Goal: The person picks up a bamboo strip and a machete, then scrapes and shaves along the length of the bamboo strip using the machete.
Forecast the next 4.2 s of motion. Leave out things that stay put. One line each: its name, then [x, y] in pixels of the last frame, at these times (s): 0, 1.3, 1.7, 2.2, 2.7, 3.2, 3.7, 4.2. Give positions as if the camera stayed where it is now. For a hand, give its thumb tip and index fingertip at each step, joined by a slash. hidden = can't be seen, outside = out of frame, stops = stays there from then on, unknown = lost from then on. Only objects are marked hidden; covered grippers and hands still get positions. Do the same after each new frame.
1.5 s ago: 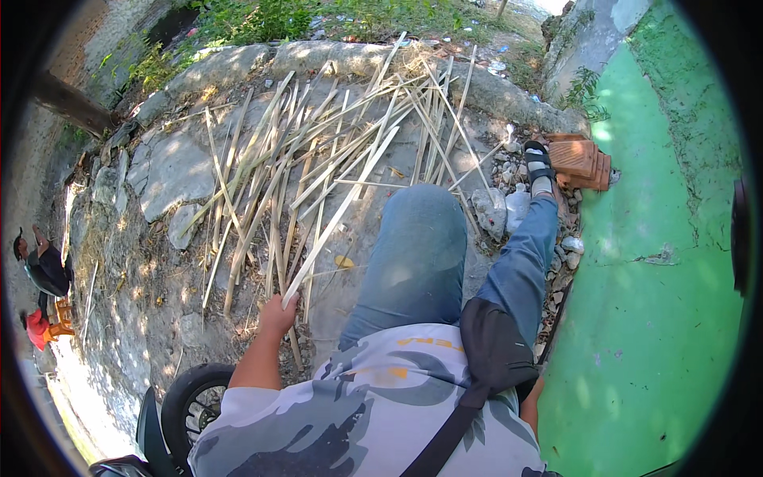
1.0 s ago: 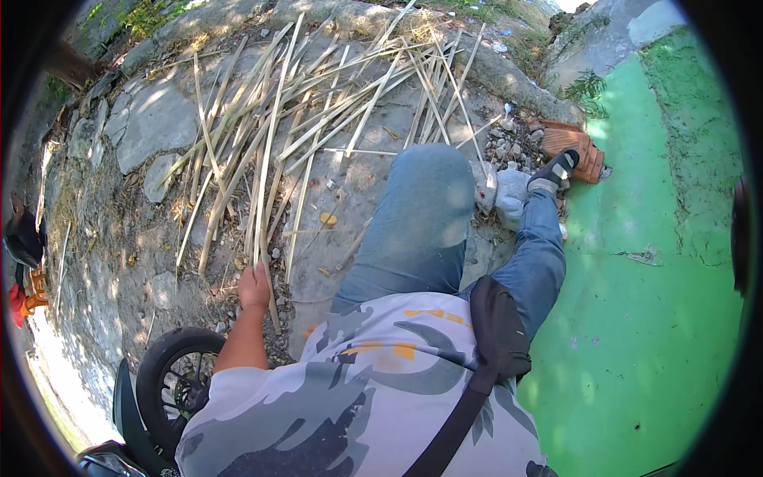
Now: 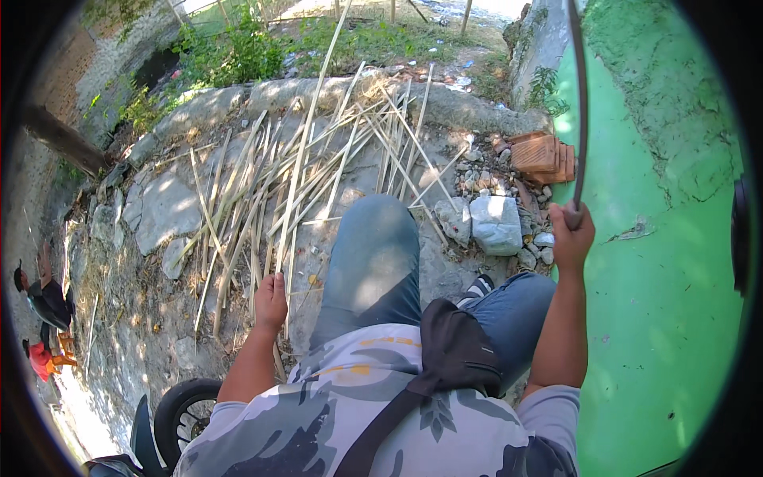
long pale bamboo strip: [305, 134] [486, 148] [480, 155] [475, 160] [476, 159] [474, 159] [476, 163] [469, 170]
machete with wooden handle: [583, 113] [430, 189] [424, 196] [398, 201] [411, 187] [403, 195] [416, 177] [423, 164]
left hand: [277, 274]/[281, 288] [374, 231]/[362, 243] [374, 239]/[360, 248] [366, 242]/[354, 255] [369, 239]/[354, 253] [369, 239]/[354, 253] [371, 243]/[354, 255] [367, 246]/[352, 257]
right hand: [553, 206]/[560, 215] [479, 238]/[488, 229] [481, 228]/[486, 225] [464, 228]/[470, 226] [467, 223]/[471, 222] [461, 226]/[468, 224] [471, 217]/[475, 219] [474, 223]/[475, 218]

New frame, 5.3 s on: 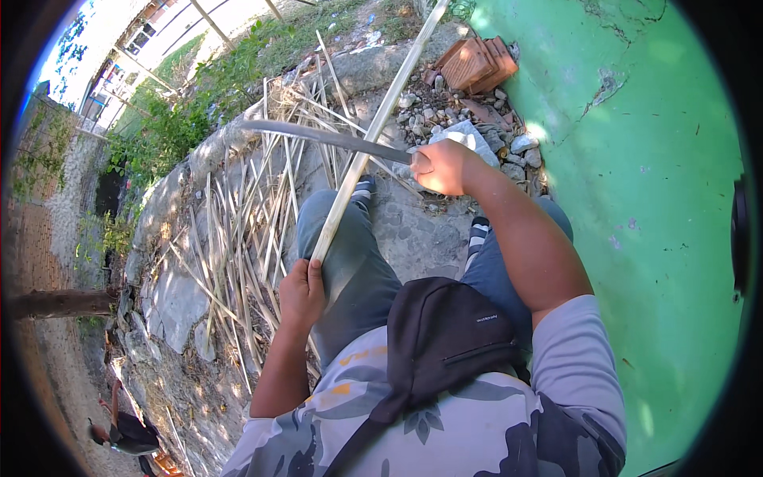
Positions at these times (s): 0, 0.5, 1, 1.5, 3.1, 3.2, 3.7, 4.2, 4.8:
long pale bamboo strip: [376, 128] [373, 126] [373, 126] [377, 126] [371, 118] stops
machete with wooden handle: [339, 140] [323, 178] [331, 158] [346, 122] [332, 172] [331, 141] [338, 121] [324, 175] [325, 167]
right hand: [417, 175]/[418, 171] [411, 181]/[414, 181] [413, 170]/[419, 171] [421, 158]/[426, 158] [402, 171]/[432, 162] [404, 158]/[433, 154] [409, 150]/[435, 146] [399, 177]/[422, 163] [399, 178]/[422, 162]

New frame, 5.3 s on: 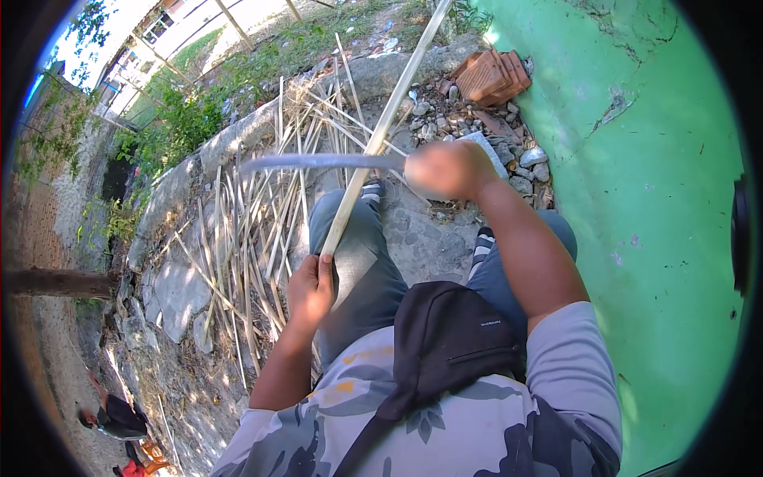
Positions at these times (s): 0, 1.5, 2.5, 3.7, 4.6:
machete with wooden handle: [339, 161] [341, 171] [346, 152] [343, 169] [373, 126]
right hand: [412, 185]/[436, 171] [409, 186]/[433, 174] [413, 176]/[435, 167] [406, 185]/[430, 174] [423, 160]/[448, 155]

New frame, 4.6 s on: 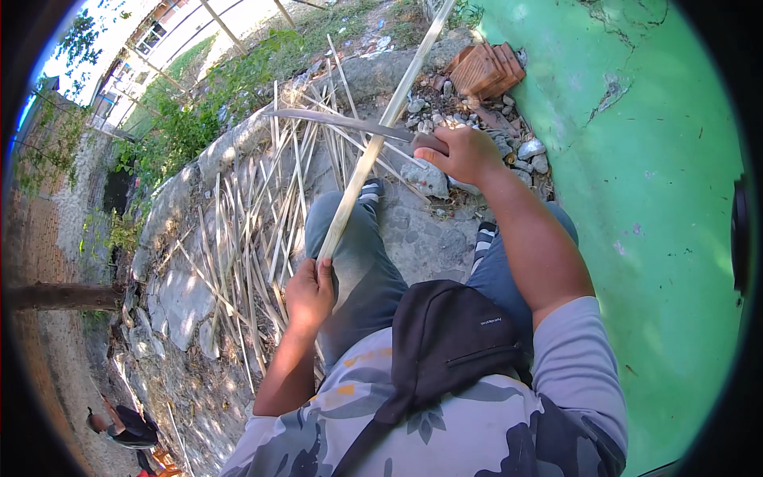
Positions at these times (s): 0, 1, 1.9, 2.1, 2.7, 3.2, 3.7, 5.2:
long pale bamboo strip: [383, 129] [383, 130] [378, 135] [377, 136] [375, 137] [375, 139] [379, 139] [375, 145]
machete with wooden handle: [364, 125] [365, 119] [339, 178] [345, 163] [338, 175] [338, 164] [345, 164] [356, 141]
right hand: [417, 156]/[442, 150] [418, 155]/[445, 150] [403, 186]/[429, 172] [408, 176]/[434, 163] [406, 180]/[428, 165] [406, 176]/[428, 165] [412, 175]/[431, 166] [413, 170]/[436, 159]

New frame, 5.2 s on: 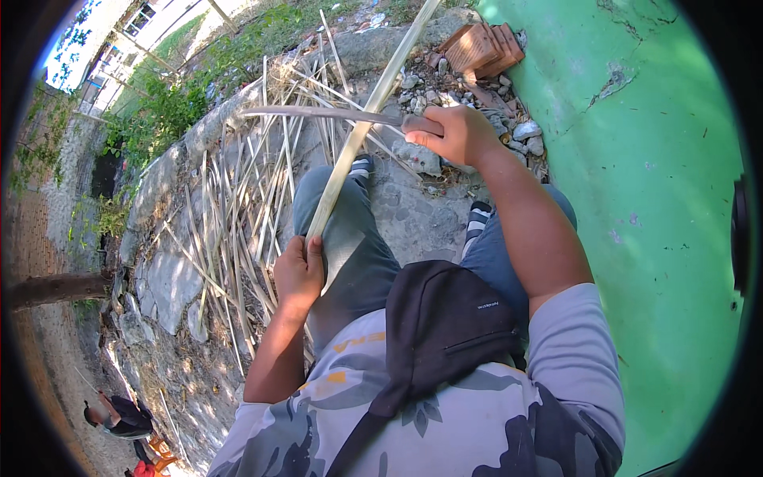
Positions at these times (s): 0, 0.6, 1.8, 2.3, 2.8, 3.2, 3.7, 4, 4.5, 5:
long pale bamboo strip: [366, 119] [368, 113] [371, 109] [376, 104] [379, 104] [378, 99] [376, 93] [377, 92] [378, 87] [367, 81]
machete with wooden handle: [346, 114] [356, 96] [349, 91] [359, 81] [356, 82] [317, 183] [322, 137] [371, 59] [326, 163] [368, 69]
right hand: [406, 145]/[430, 135] [413, 131]/[436, 123] [406, 135]/[426, 131] [410, 127]/[431, 126] [414, 134]/[429, 125] [397, 179]/[416, 156] [399, 161]/[422, 146] [424, 122]/[442, 117] [411, 158]/[416, 146] [432, 130]/[437, 122]

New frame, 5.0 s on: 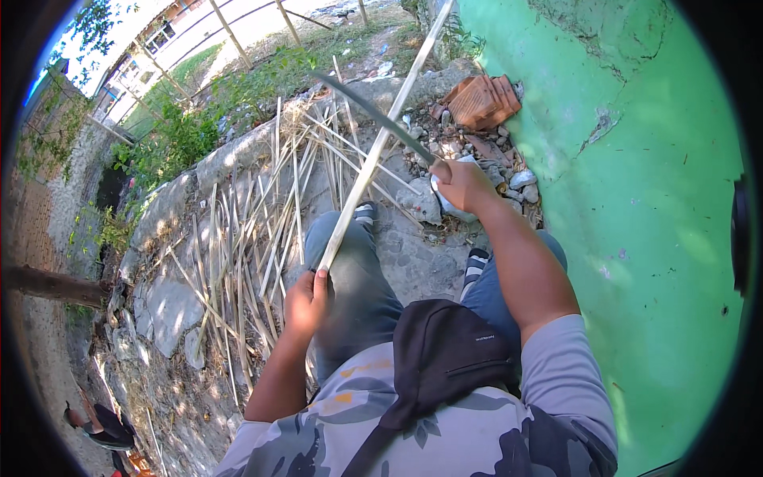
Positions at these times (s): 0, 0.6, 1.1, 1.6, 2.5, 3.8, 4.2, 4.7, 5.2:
long pale bamboo strip: [384, 134] [389, 146] [389, 149] [412, 191] [387, 153] [386, 152] [400, 161] [398, 157] [387, 162]
machete with wooden handle: [385, 122] [390, 123] [372, 136] [399, 144] [342, 208] [338, 178] [427, 103] [342, 211] [341, 211]
left hand: [324, 270]/[319, 288] [327, 271]/[318, 290] [330, 274]/[319, 292] [337, 302]/[321, 317] [328, 295]/[319, 309] stops
right hand: [439, 182]/[444, 174] [435, 181]/[438, 178] [429, 190]/[432, 183] [450, 198]/[453, 194] [423, 217]/[429, 210] [426, 207]/[428, 198] [452, 173]/[452, 164] [435, 218]/[432, 210] [429, 217]/[426, 208]

